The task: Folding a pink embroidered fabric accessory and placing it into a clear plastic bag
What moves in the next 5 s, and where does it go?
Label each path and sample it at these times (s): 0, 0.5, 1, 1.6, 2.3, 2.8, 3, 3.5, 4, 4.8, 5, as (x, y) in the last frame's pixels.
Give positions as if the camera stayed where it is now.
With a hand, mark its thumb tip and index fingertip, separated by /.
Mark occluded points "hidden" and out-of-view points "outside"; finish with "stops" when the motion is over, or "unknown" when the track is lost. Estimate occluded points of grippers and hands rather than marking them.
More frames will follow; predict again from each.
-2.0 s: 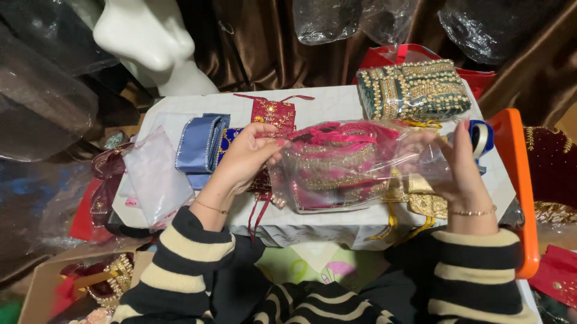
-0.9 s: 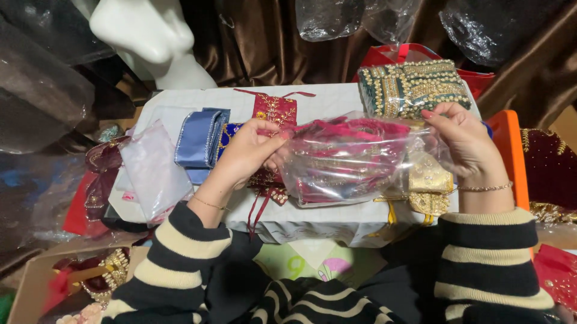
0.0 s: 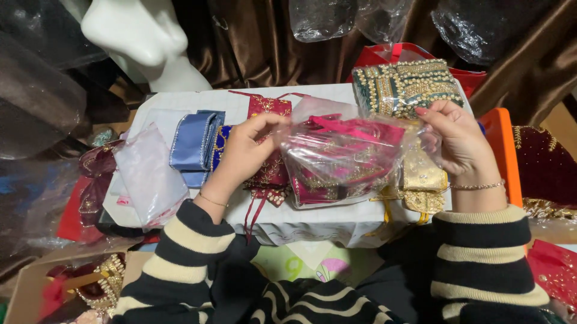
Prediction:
clear plastic bag with pink embroidered fabric: (341, 160) (339, 161) (340, 163) (340, 164) (342, 158) (344, 158) (346, 160) (345, 167) (340, 167) (343, 175) (344, 179)
left hand: (287, 136)/(289, 124) (283, 122)/(281, 117) (278, 118)/(280, 108) (266, 121)/(255, 118) (289, 127)/(288, 123) (289, 133)/(282, 131) (287, 137)/(280, 135) (308, 148)/(314, 140) (296, 132)/(298, 130) (308, 164)/(317, 154) (319, 190)/(321, 167)
right hand: (423, 111)/(432, 113) (428, 111)/(430, 112) (426, 113)/(427, 112) (427, 119)/(431, 114) (433, 119)/(431, 112) (441, 107)/(439, 108) (455, 132)/(444, 100) (413, 138)/(400, 127) (415, 144)/(414, 116) (394, 165)/(382, 161) (400, 172)/(384, 164)

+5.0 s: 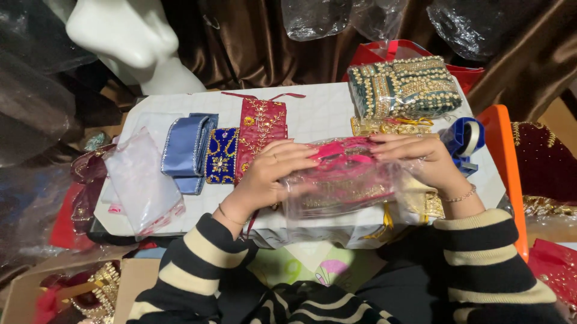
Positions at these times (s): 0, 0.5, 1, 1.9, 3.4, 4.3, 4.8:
clear plastic bag with pink embroidered fabric: (341, 176) (342, 175) (339, 173) (334, 163) (327, 159) stops
left hand: (316, 189)/(317, 166) (308, 178)/(309, 177) (302, 167)/(301, 177) (301, 160)/(295, 168) (282, 179)/(278, 174) (278, 179)/(261, 161) (274, 183)/(281, 177)
right hand: (397, 167)/(380, 159) (409, 181)/(398, 176) (406, 190)/(393, 180) (390, 172)/(393, 169) (388, 154)/(401, 148) (379, 162)/(394, 153) (383, 164)/(393, 160)

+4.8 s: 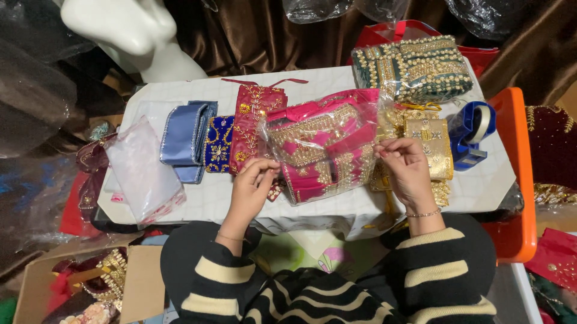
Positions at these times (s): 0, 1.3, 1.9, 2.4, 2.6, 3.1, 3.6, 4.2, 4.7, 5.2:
left hand: (272, 172)/(279, 166) (276, 163)/(261, 158) (280, 166)/(282, 165) (287, 167)/(286, 153) (356, 173)/(340, 132) (351, 175)/(332, 142) stops
right hand: (382, 152)/(393, 147) (375, 151)/(388, 149) (352, 148)/(367, 147) (350, 141)/(366, 138) (352, 139)/(369, 134) (353, 137)/(364, 131) (382, 138)/(389, 126) (483, 150)/(476, 157) (488, 149)/(482, 153) (480, 159)/(475, 163)

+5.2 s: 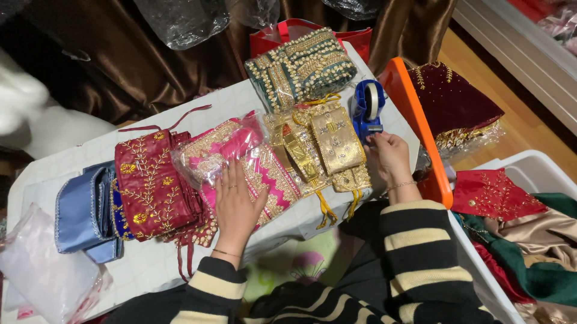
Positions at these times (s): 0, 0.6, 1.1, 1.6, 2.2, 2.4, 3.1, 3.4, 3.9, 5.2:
right hand: (379, 132)/(377, 136) (383, 139)/(382, 140) (273, 159)/(272, 152) (251, 154)/(263, 136) (255, 154)/(271, 143) (255, 155)/(271, 145) (256, 178)/(264, 155) (294, 161)/(298, 154) (311, 135)/(310, 129) (371, 139)/(377, 141)

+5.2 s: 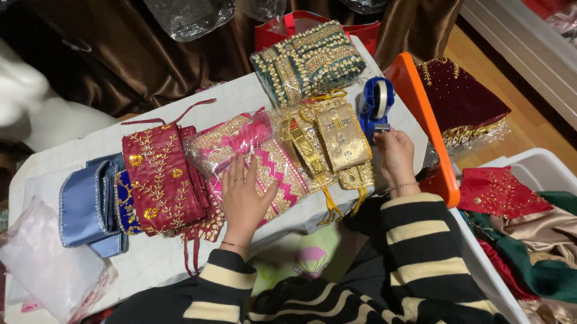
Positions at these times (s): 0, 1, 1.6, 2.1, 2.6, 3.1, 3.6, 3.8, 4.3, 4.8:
left hand: (278, 181)/(255, 159) (277, 181)/(253, 156) (277, 181)/(254, 155) (276, 182)/(251, 154) (277, 182)/(255, 159) (284, 187)/(255, 159) (284, 185)/(250, 155) (283, 185)/(249, 155) (273, 184)/(245, 164) (233, 153)/(223, 134)
right hand: (380, 133)/(385, 135) (380, 139)/(382, 145) (268, 147)/(267, 148) (267, 152)/(273, 160) (267, 157)/(277, 165) (266, 167)/(283, 178) (300, 158)/(310, 167) (305, 150)/(302, 140) (237, 159)/(222, 152) (244, 168)/(239, 162)

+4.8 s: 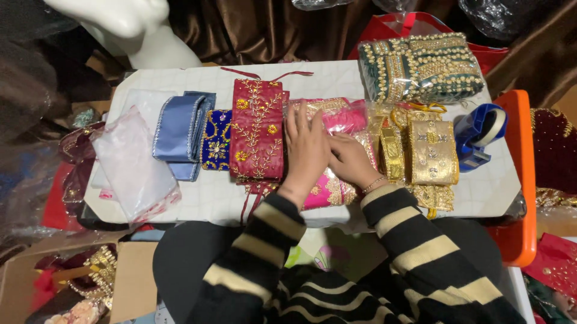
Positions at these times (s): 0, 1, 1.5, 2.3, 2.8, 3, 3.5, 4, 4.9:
left hand: (322, 134)/(321, 112) (286, 134)/(285, 129) (294, 150)/(297, 129) (316, 148)/(320, 138) (319, 159)/(318, 143) (321, 167)/(316, 143) (317, 168)/(315, 147) (314, 170)/(311, 148) (313, 171)/(310, 145)
right hand: (323, 151)/(319, 144) (325, 154)/(321, 146) (325, 155)/(323, 148) (327, 156)/(325, 136) (326, 158)/(323, 148) (325, 157)/(323, 148) (439, 153)/(439, 145) (483, 151)/(479, 151) (494, 161)/(496, 166)

